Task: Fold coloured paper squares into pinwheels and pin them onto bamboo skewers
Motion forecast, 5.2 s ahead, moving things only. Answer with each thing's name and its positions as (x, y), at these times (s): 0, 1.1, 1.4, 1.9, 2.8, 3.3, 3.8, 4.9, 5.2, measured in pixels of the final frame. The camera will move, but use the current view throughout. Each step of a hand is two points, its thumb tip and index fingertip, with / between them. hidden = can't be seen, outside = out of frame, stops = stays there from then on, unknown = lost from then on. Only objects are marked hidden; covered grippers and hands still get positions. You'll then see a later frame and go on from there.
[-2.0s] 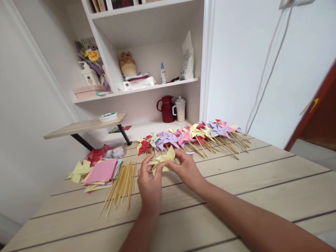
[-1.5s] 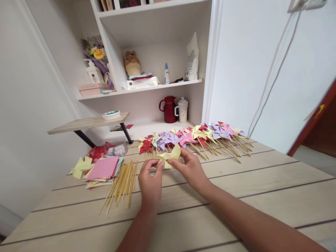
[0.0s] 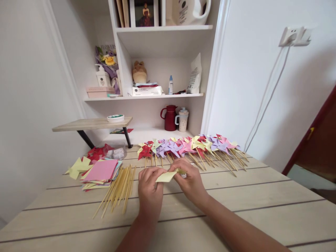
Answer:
yellow paper pinwheel: (169, 176) (175, 171) (173, 173) (173, 173) (173, 172) (173, 173) (171, 172) (173, 168) (175, 164)
single bamboo skewer: hidden hidden hidden hidden hidden (128, 198) (119, 223) (124, 204) (131, 195)
small bunch of bamboo skewers: (125, 185) (125, 185) (125, 185) (125, 185) (127, 187) (136, 192) (138, 204) stops
left hand: (160, 176)/(167, 173) (109, 178)/(115, 177) (107, 195)/(112, 196) (116, 204)/(123, 203) (124, 203)/(122, 203) (111, 209)/(116, 212) outside (110, 216)/(114, 217) (121, 206)/(123, 209)
right hand: (172, 170)/(171, 173) (175, 170)/(176, 170) (173, 172)/(175, 171) (173, 172)/(176, 171) (173, 172)/(176, 171) (172, 172)/(175, 171) (172, 172)/(175, 171) (173, 170)/(177, 168) (175, 166)/(176, 164)

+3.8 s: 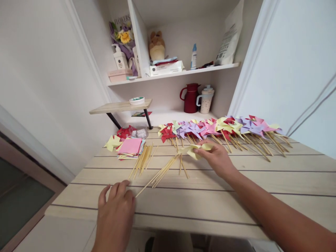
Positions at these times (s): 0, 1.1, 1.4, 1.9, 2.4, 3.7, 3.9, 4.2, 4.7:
yellow paper pinwheel: (194, 149) (196, 146) (198, 142) (206, 134) (210, 132) (189, 166) stops
single bamboo skewer: (148, 184) (150, 172) (155, 166) (190, 159) (189, 159) (153, 171) stops
left hand: (127, 198)/(132, 203) (140, 178)/(143, 180) (148, 173)/(150, 175) (184, 163)/(186, 165) (184, 160)/(187, 166) (172, 149)/(158, 135) (175, 152)/(160, 136) (174, 152)/(162, 137) (172, 151)/(165, 138)
right hand: (194, 150)/(196, 149) (195, 148)/(198, 147) (198, 144)/(198, 143) (203, 138)/(204, 138) (207, 136)/(206, 137) (208, 148)/(212, 131) (216, 154)/(223, 131) (219, 150)/(226, 129) (217, 147)/(218, 131)

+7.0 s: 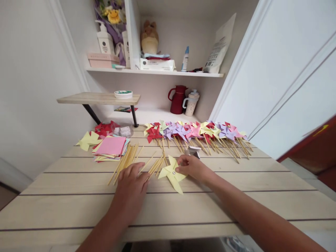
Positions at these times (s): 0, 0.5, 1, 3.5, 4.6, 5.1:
yellow paper pinwheel: (173, 173) (204, 160) (198, 170) (163, 166) hidden hidden
pile of colourful pinwheels on skewers: (194, 132) (194, 132) (194, 132) (193, 129) (187, 133) (188, 132)
left hand: (145, 180)/(150, 178) (135, 184)/(139, 181) unknown
right hand: (175, 170)/(178, 167) (201, 158)/(203, 160) (203, 165)/(209, 170) (236, 118)/(233, 118) (187, 120)/(190, 123) (201, 120)/(201, 123)

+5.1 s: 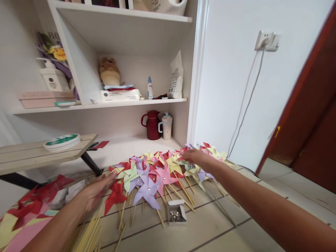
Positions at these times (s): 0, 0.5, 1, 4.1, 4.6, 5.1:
pile of colourful pinwheels on skewers: (167, 172) (167, 170) (170, 171) (183, 169) (180, 168) (185, 168)
left hand: (121, 170)/(119, 172) (134, 173)/(132, 171) (160, 171)/(151, 161) (136, 152)/(129, 155) (153, 152)/(151, 150) (180, 150)/(175, 144)
right hand: (178, 154)/(179, 157) (163, 170)/(165, 164) (157, 174)/(158, 165) (164, 142)/(169, 140) (152, 154)/(152, 146) (171, 151)/(167, 145)

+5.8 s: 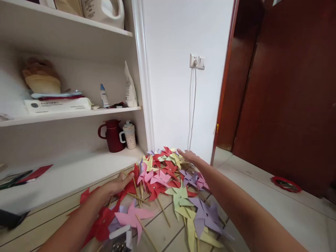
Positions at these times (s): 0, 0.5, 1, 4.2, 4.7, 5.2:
pile of colourful pinwheels on skewers: (163, 182) (157, 188) (151, 194) (163, 200) outside outside

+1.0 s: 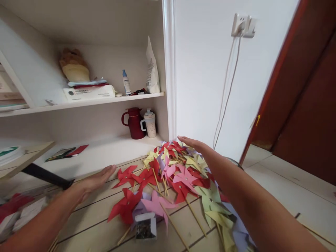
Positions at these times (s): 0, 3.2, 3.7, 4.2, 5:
pile of colourful pinwheels on skewers: (171, 181) (184, 189) outside hidden hidden
right hand: (177, 136)/(178, 137) (178, 157)/(176, 154) unknown

